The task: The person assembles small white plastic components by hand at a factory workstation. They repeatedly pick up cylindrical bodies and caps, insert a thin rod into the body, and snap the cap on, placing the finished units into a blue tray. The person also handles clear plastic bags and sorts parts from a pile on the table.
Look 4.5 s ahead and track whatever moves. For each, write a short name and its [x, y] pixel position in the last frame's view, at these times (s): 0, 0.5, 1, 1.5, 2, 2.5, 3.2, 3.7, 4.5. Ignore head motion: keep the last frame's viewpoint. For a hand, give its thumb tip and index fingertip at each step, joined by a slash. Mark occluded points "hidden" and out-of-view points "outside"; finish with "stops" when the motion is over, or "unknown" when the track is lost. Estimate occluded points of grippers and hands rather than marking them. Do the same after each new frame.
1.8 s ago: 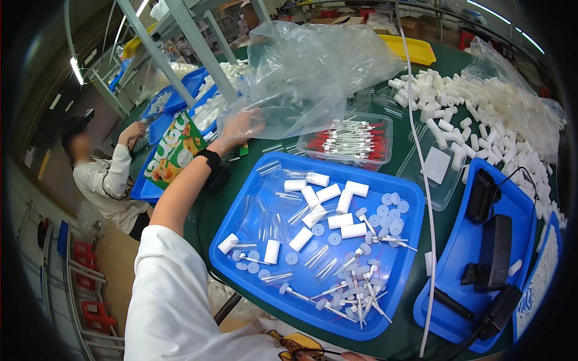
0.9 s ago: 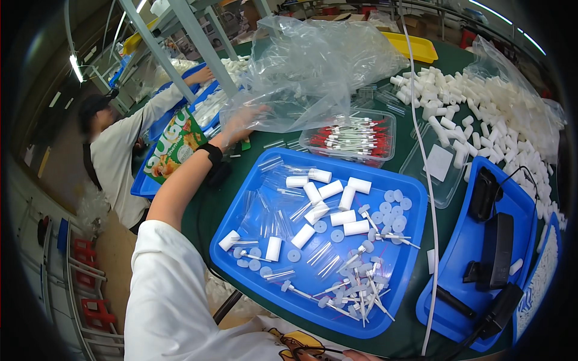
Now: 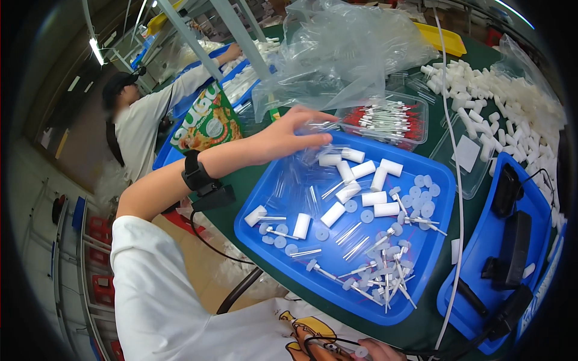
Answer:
handful of clear tubes: [314, 137] [318, 157] stops
white cylinder assembly with cap and rod: [361, 352] [361, 354] [362, 356] [353, 357] [346, 358] [356, 355] stops
left hand: [325, 143]/[333, 118] [307, 148]/[324, 125] [247, 168]/[257, 160] [260, 195]/[266, 190] [268, 140]/[273, 128] [269, 118]/[261, 105] [269, 119]/[262, 105] [263, 109]/[254, 109] [262, 131]/[268, 130]
right hand: [361, 358]/[365, 343] [361, 358]/[364, 344] [359, 360]/[360, 345] [354, 360]/[353, 348] outside/[348, 351] [356, 360]/[359, 348] outside/[363, 348] stops

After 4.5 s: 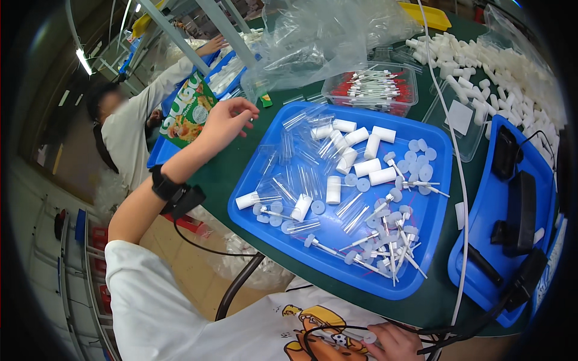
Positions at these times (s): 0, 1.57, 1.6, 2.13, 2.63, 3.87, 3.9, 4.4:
thin white stick: [254, 118] [348, 243] [365, 248] hidden hidden hidden hidden hidden
white cylinder assembly with cap and rod: [370, 338] hidden hidden outside outside [317, 286] [315, 284] [306, 277]
left hand: [250, 113]/[256, 112] [325, 245]/[330, 239] [342, 249]/[347, 244] unknown
right hand: [372, 344]/[375, 328] [357, 357]/[359, 346] [358, 358]/[359, 349] outside outside/[347, 357] [310, 290]/[325, 276] [307, 288]/[321, 274] [300, 279]/[308, 269]

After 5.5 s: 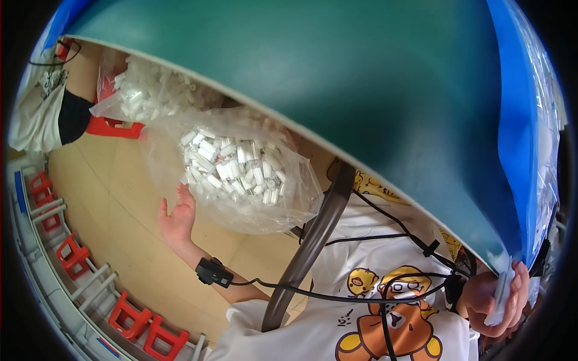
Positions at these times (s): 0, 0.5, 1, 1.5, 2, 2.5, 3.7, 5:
clear bag of finished white units: [233, 170] [215, 196] [214, 202] [238, 168] [239, 168] [239, 170] [261, 243] [261, 243]
white cylinder assembly with cap and rod: [499, 298] [498, 300] [486, 306] [474, 306] [479, 281] [487, 281] [465, 351] [481, 327]
left hand: [163, 196]/[178, 185] [154, 204]/[165, 190] [159, 194]/[170, 185] [156, 194]/[166, 179] [170, 213]/[174, 196] [187, 222]/[186, 207] unknown
right hand: [495, 308]/[516, 299] [485, 316]/[512, 302] [475, 320]/[497, 308] [468, 311]/[487, 309] [476, 279]/[497, 277] [488, 274]/[505, 275] [452, 350]/[471, 348] [476, 329]/[490, 316]

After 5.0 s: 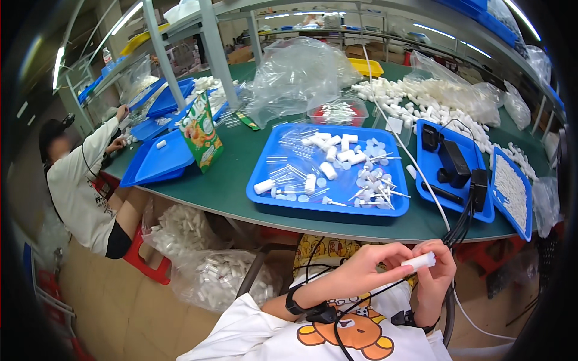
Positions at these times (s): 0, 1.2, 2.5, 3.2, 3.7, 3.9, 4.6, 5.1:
white cylinder assembly with cap and rod: [419, 263] [419, 270] [414, 267] [409, 267] [407, 265] [409, 265] [409, 266] [420, 257]
left hand: [409, 272]/[413, 259] [408, 277]/[412, 268] [401, 276]/[407, 257] [397, 274]/[403, 258] [395, 273]/[400, 257] [396, 273]/[403, 257] [398, 266]/[400, 258] [296, 186]/[294, 173]
right hand: [414, 268]/[421, 250] [409, 273]/[419, 262] [406, 272]/[416, 261] [403, 276]/[411, 265] [401, 273]/[411, 261] [402, 272]/[412, 261] [400, 273]/[407, 259] [410, 264]/[419, 252]

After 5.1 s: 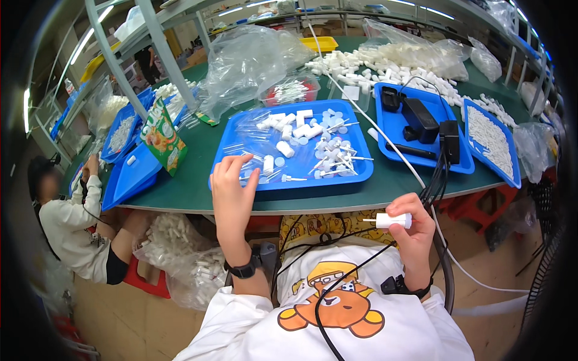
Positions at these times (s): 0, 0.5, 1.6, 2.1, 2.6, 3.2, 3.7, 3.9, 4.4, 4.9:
white cylinder assembly with cap and rod: [393, 220] [394, 229] [385, 241] [375, 235] [376, 240] [373, 229] [368, 226] [365, 227] [360, 225] [352, 223]
left hand: [252, 171]/[248, 159] [257, 176]/[253, 160] [370, 254]/[372, 231] [366, 249]/[359, 236] [361, 247]/[368, 238] [365, 222]/[384, 221] [365, 221]/[383, 211] [362, 219]/[381, 209] [356, 219]/[376, 216] [348, 208]/[370, 204]
right hand: [383, 229]/[390, 215] [382, 242]/[391, 220] [371, 249]/[380, 230] [364, 246]/[368, 228] [366, 249]/[366, 235] [381, 235]/[382, 213] [374, 230]/[377, 212] [372, 229]/[375, 214] [372, 227]/[369, 212] [365, 228]/[360, 205]

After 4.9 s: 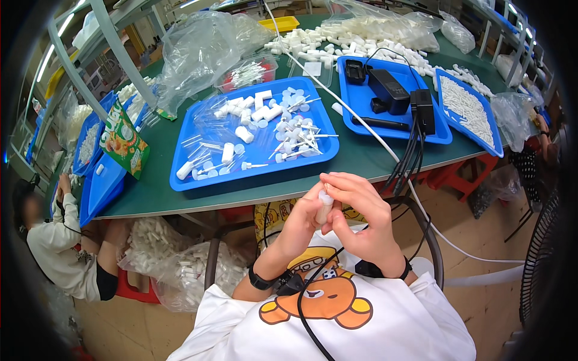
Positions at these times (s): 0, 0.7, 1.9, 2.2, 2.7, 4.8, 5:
white cylinder assembly with cap and rod: [324, 208] [342, 205] [344, 195] [344, 194] [351, 204] stops
left hand: [318, 191]/[343, 185] [350, 199]/[358, 207] [353, 185]/[358, 201] [353, 185]/[358, 198] [355, 195]/[362, 204] [355, 193]/[361, 211] [353, 195]/[360, 209]
right hand: [339, 212]/[330, 188] [371, 178]/[356, 184] [335, 204]/[340, 199] [336, 201]/[338, 203] [357, 206]/[354, 211] [352, 218]/[350, 210] [350, 218]/[345, 212]

